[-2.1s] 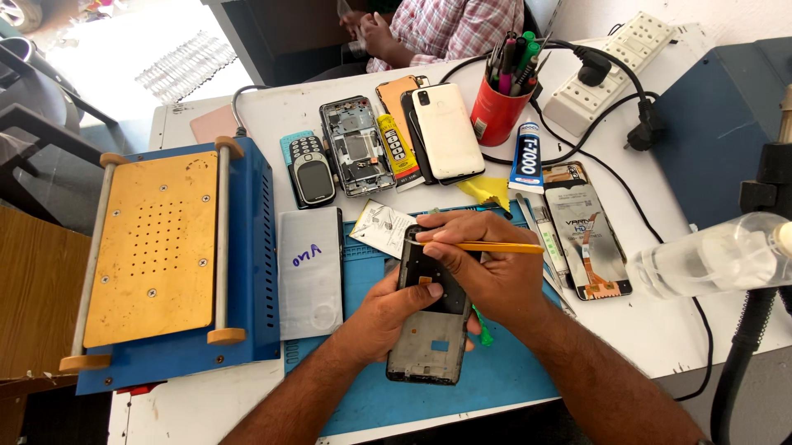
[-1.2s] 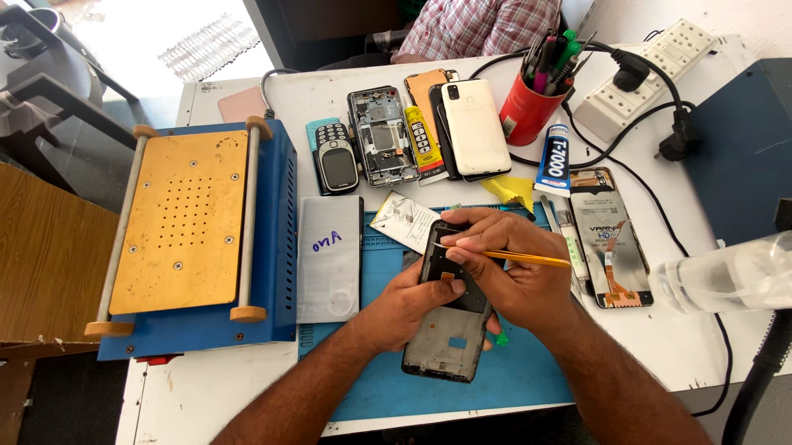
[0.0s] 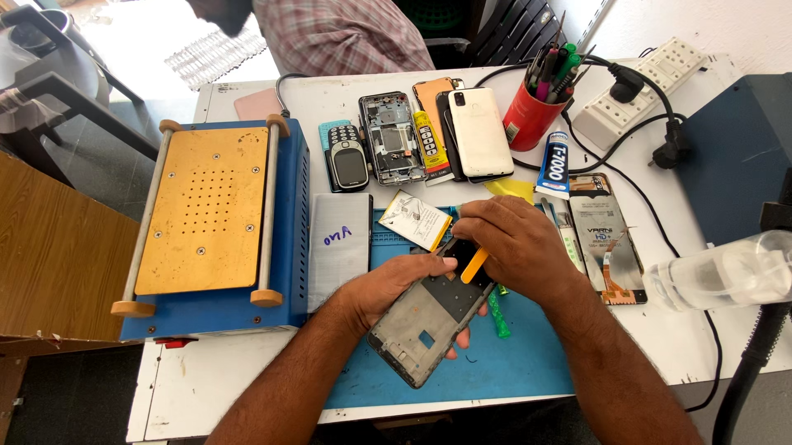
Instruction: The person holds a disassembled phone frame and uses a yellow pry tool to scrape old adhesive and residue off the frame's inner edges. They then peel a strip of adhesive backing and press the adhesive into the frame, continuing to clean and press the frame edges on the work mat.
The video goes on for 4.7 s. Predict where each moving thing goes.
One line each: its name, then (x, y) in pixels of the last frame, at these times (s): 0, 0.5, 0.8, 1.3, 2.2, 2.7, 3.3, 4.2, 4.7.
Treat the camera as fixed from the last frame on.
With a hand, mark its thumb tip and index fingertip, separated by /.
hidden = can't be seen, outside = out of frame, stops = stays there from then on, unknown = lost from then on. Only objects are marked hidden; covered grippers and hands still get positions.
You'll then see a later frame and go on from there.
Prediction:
black and grey phone frame: (434, 310) (437, 289) (432, 276) (425, 264) (430, 264) (436, 265) (446, 263) (442, 264) (439, 262)
yellow tweezers (pry tool): (479, 257) (534, 237) (667, 385) hidden hidden hidden (637, 403) hidden hidden
left hand: (450, 257)/(477, 299) (446, 246)/(475, 257) (438, 235)/(465, 244) (425, 224)/(457, 224) (429, 226)/(458, 223) (437, 224)/(469, 231) (431, 207)/(481, 220) (428, 210)/(476, 222) (417, 204)/(474, 219)
right hand: (468, 239)/(461, 229) (493, 211)/(515, 209) (598, 358)/(591, 347) (589, 370)/(589, 360) (581, 269)/(597, 250) (616, 304)/(640, 289) (584, 398)/(589, 386) (412, 398)/(412, 387) (431, 414)/(427, 426)

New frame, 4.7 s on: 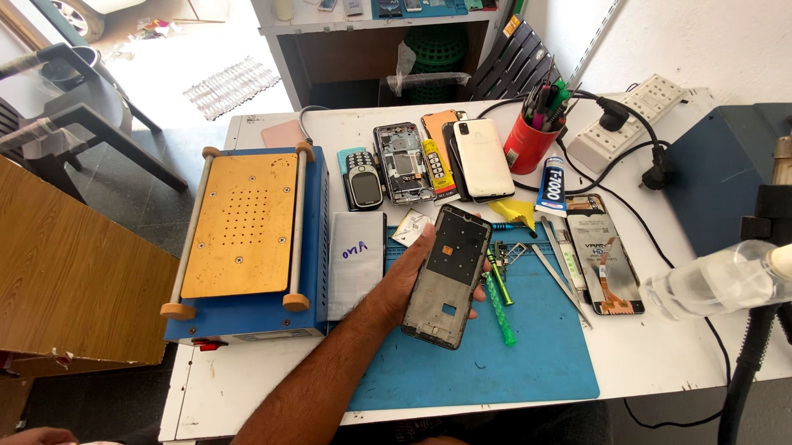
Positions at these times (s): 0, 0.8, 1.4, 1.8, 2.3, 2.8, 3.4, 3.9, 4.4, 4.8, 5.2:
black and grey phone frame: (447, 277) (449, 279) (452, 289) (453, 293) (452, 295) (450, 298) (453, 306) (447, 298) (451, 304) (453, 309) (454, 313)
yellow tweezers (pry tool): hidden (534, 211) (534, 226) (535, 229) (528, 220) (525, 233) (524, 239) (557, 219) (537, 241) (514, 265) (499, 275)
left hand: (425, 223)/(479, 237) (418, 232)/(478, 244) (423, 236)/(483, 249) (427, 238)/(486, 254) (433, 241)/(485, 254) (433, 247)/(480, 262) (439, 253)/(485, 287) (426, 243)/(481, 262) (434, 251)/(482, 269) (442, 258)/(483, 295) (440, 256)/(483, 293)
right hand: (441, 426)/(437, 441) (513, 213)/(513, 197) (506, 231)/(515, 216) (499, 235)/(515, 220) (495, 233)/(510, 214) (488, 240)/(506, 228) (489, 239)/(505, 233) (513, 229)/(529, 213) (496, 229)/(494, 217) (476, 249)/(475, 235) (469, 248)/(478, 238)

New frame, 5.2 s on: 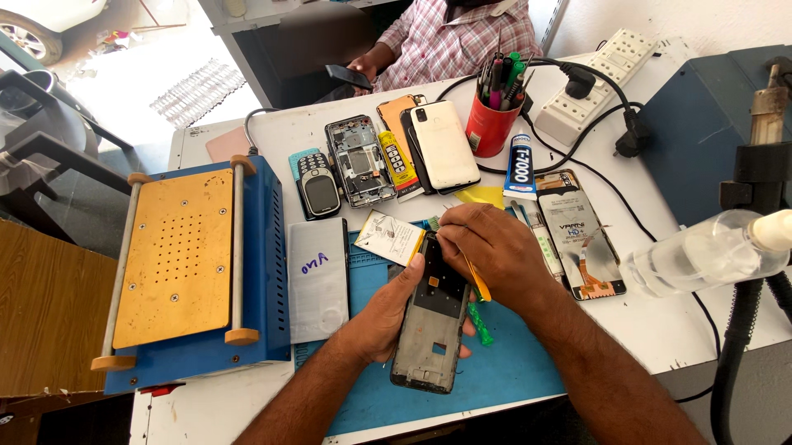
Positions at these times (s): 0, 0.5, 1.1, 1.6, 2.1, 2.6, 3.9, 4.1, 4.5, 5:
black and grey phone frame: (432, 313) (434, 313) (433, 304) (430, 309) (431, 314) (436, 319) (440, 329) stops
yellow tweezers (pry tool): (473, 269) (472, 263) (507, 223) (506, 229) (497, 242) (488, 282) (488, 297) (484, 295) (491, 303) (490, 303)
left hand: (412, 254)/(464, 286) (411, 249)/(466, 275) (393, 240)/(464, 256) (390, 240)/(461, 253) (398, 243)/(461, 257) (438, 286)/(461, 270) (446, 298)/(468, 279) (447, 298)/(464, 277) (448, 300)/(463, 272) (446, 306)/(466, 278)
right hand: (439, 244)/(446, 233) (441, 239)/(448, 227) (481, 207)/(472, 191) (472, 236)/(469, 217) (459, 246)/(457, 232) (444, 270)/(445, 260) (443, 292)/(439, 283) (443, 286)/(440, 275) (443, 282)/(450, 275) (445, 292)/(444, 279)

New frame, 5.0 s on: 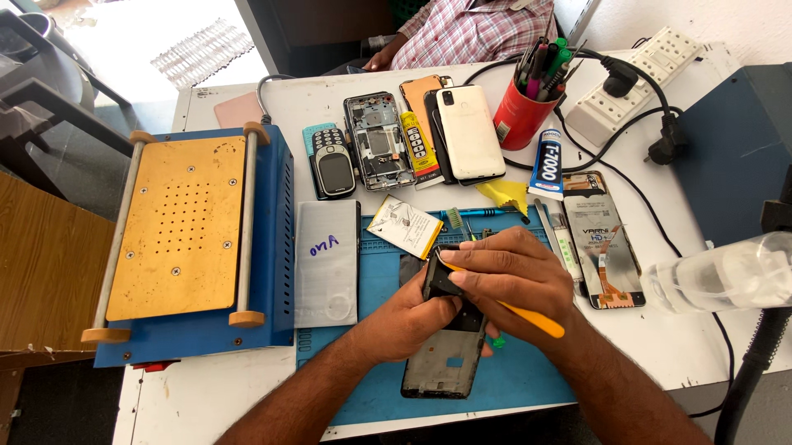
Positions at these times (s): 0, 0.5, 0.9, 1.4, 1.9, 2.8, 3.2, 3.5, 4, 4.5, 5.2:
yellow tweezers (pry tool): (505, 303) (504, 305) (505, 310) (499, 314) (496, 303) (508, 260) (495, 255) (484, 256) (497, 247) (477, 260) (473, 258)
left hand: (456, 301)/(477, 274) (454, 304)/(475, 281) (455, 304)/(477, 267) (454, 298)/(471, 271) (450, 294)/(468, 266) (446, 291)/(465, 254) (459, 289)/(472, 258) (462, 292)/(468, 257) (451, 285)/(465, 252) (466, 286)/(465, 259) (438, 249)/(461, 277)
right hand: (457, 288)/(459, 274) (451, 282)/(459, 273) (450, 282)/(461, 271) (447, 287)/(455, 282) (445, 278)/(450, 270) (463, 245)/(463, 218) (454, 247)/(455, 229) (452, 247)/(459, 235) (461, 234)/(469, 225) (447, 250)/(450, 233) (445, 255)/(455, 239)

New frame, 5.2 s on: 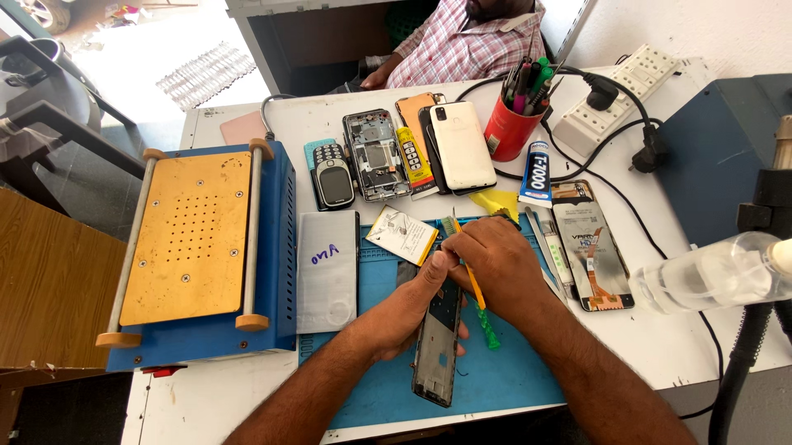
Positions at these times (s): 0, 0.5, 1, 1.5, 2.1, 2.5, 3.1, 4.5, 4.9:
black and grey phone frame: (439, 326) (435, 329) (435, 324) (435, 322) (428, 316) (428, 321) (425, 317) stops
yellow tweezers (pry tool): (469, 266) (468, 267) (467, 261) (472, 257) (495, 253) (475, 258) (475, 261) (493, 254) (489, 258)
left hand: (434, 256)/(458, 285) (431, 254)/(457, 288) (430, 249)/(459, 293) (427, 247)/(463, 280) (409, 241)/(459, 268) (412, 242)/(464, 275) (419, 241)/(463, 278) (416, 246)/(467, 280) (428, 252)/(463, 281)
right hand: (442, 263)/(451, 247) (440, 264)/(448, 250) (444, 255)/(454, 247) (453, 250)/(458, 240) (463, 248)/(470, 238) (446, 255)/(445, 235) (451, 253)/(457, 242) (461, 249)/(460, 229) (459, 253)/(456, 241)

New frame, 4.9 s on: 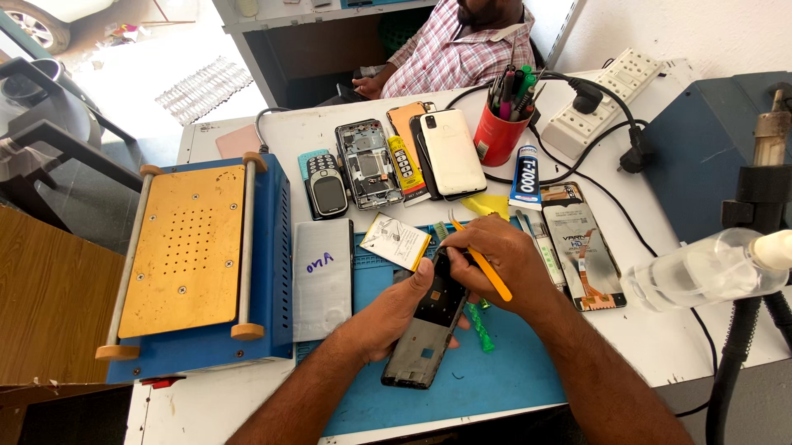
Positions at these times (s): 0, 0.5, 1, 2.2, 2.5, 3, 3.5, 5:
yellow tweezers (pry tool): (483, 262) (505, 228) (499, 251) (497, 257) (500, 260) (487, 271) (479, 283) (490, 285)
left hand: (422, 258)/(459, 285) (409, 245)/(457, 255) (437, 270)/(456, 268) (432, 265)/(452, 264) (436, 268)/(454, 267) (435, 269)/(455, 274) (440, 269)/(462, 279) (442, 276)/(460, 278)
right hand: (453, 257)/(450, 245) (485, 233)/(472, 201) (459, 253)/(460, 228) (460, 254)/(461, 237) (459, 258)/(463, 242) (451, 267)/(456, 251) (443, 273)/(449, 263) (445, 269)/(458, 263)

